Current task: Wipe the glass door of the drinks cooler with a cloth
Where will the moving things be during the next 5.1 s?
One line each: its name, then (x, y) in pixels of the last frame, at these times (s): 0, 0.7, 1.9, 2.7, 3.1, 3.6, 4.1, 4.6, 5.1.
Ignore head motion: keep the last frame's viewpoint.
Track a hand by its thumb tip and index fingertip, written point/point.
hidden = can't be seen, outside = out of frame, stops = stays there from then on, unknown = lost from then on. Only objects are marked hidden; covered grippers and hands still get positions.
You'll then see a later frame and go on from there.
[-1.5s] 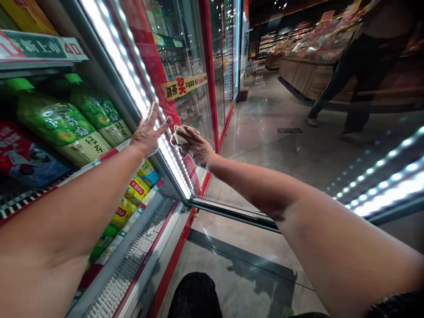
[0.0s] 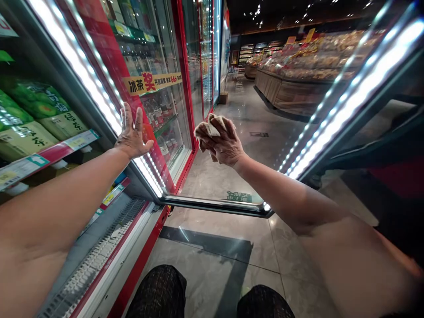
beige and brown cleaning cloth: (211, 133) (257, 142) (306, 118) (267, 113) (243, 113) (212, 117) (182, 119) (158, 123) (141, 138)
left hand: (154, 141)/(140, 110) (160, 139)/(151, 112) (156, 141)/(151, 114) (157, 142)/(154, 120) (156, 145)/(155, 124) (154, 149)/(157, 130) (147, 155)/(156, 140) (114, 112)/(127, 97) (110, 108)/(127, 100)
right hand: (207, 148)/(196, 136) (245, 150)/(243, 136) (282, 127)/(297, 106) (249, 127)/(246, 110) (227, 130)/(220, 117) (202, 133)/(192, 120) (176, 135)/(163, 123) (155, 139)/(141, 131) (139, 149)/(130, 143)

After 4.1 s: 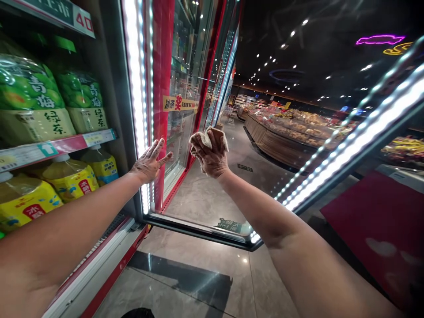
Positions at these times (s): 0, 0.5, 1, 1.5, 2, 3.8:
beige and brown cleaning cloth: (208, 144) (183, 140) (157, 148) (171, 140) hidden (286, 174)
left hand: (158, 167)/(172, 154) (148, 121)/(165, 112) (146, 116)/(163, 114) (146, 122)/(165, 113) (162, 137)/(163, 111) (245, 111)/(205, 114)
right hand: (197, 156)/(190, 142) (174, 154)/(164, 143) (152, 159)/(144, 150) (167, 150)/(156, 142) unknown

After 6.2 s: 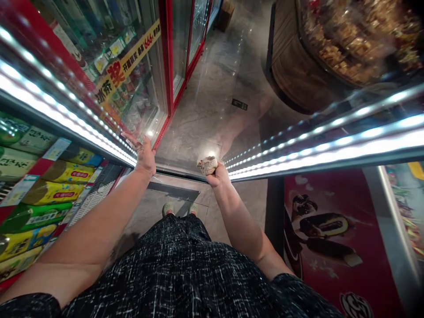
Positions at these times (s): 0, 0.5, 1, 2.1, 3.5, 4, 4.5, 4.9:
beige and brown cleaning cloth: (207, 164) (213, 164) (197, 163) (172, 158) hidden hidden (108, 140) (139, 152)
right hand: (211, 160)/(212, 158) (217, 176)/(209, 174) (206, 173)/(196, 171) (179, 166)/(172, 165) unknown

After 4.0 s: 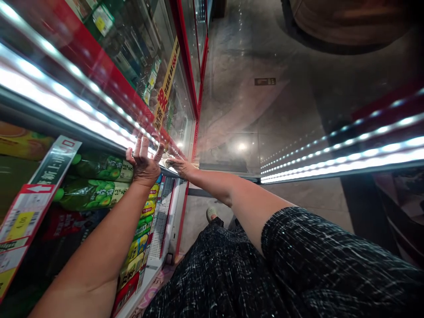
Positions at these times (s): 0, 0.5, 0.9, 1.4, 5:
beige and brown cleaning cloth: hidden (171, 158) (195, 162) (206, 162) (298, 123)
left hand: (157, 157)/(161, 145) (157, 160)/(161, 146) (162, 163)/(161, 145) (178, 160)/(161, 143) (204, 142)/(165, 138)

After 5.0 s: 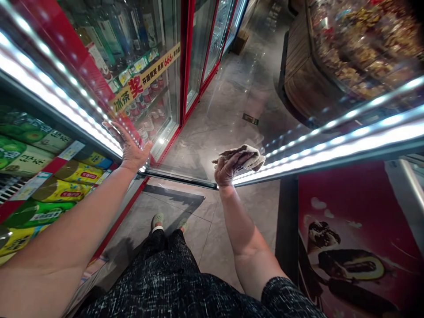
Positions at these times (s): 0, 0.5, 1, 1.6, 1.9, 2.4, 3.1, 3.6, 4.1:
beige and brown cleaning cloth: (242, 158) (227, 154) (199, 156) (179, 152) (166, 151) (146, 148) (123, 145) (117, 139) (140, 149)
right hand: (220, 160)/(233, 150) (215, 166)/(213, 156) (200, 169)/(192, 164) (183, 166)/(173, 163) (170, 165)/(161, 160) (151, 164)/(142, 157) (126, 157)/(118, 152) (122, 149)/(112, 145) (148, 156)/(137, 152)

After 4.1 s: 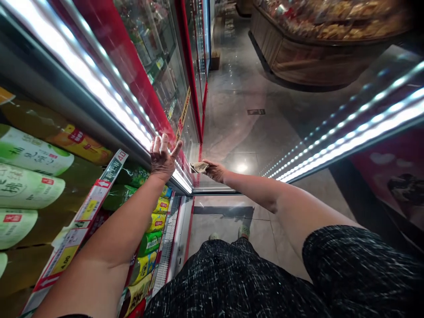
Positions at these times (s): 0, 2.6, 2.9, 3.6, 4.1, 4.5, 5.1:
beige and brown cleaning cloth: (200, 167) hidden (290, 156) (309, 137) (322, 140) (307, 141) (310, 126)
left hand: (172, 158)/(180, 142) (217, 147)/(179, 139) stops

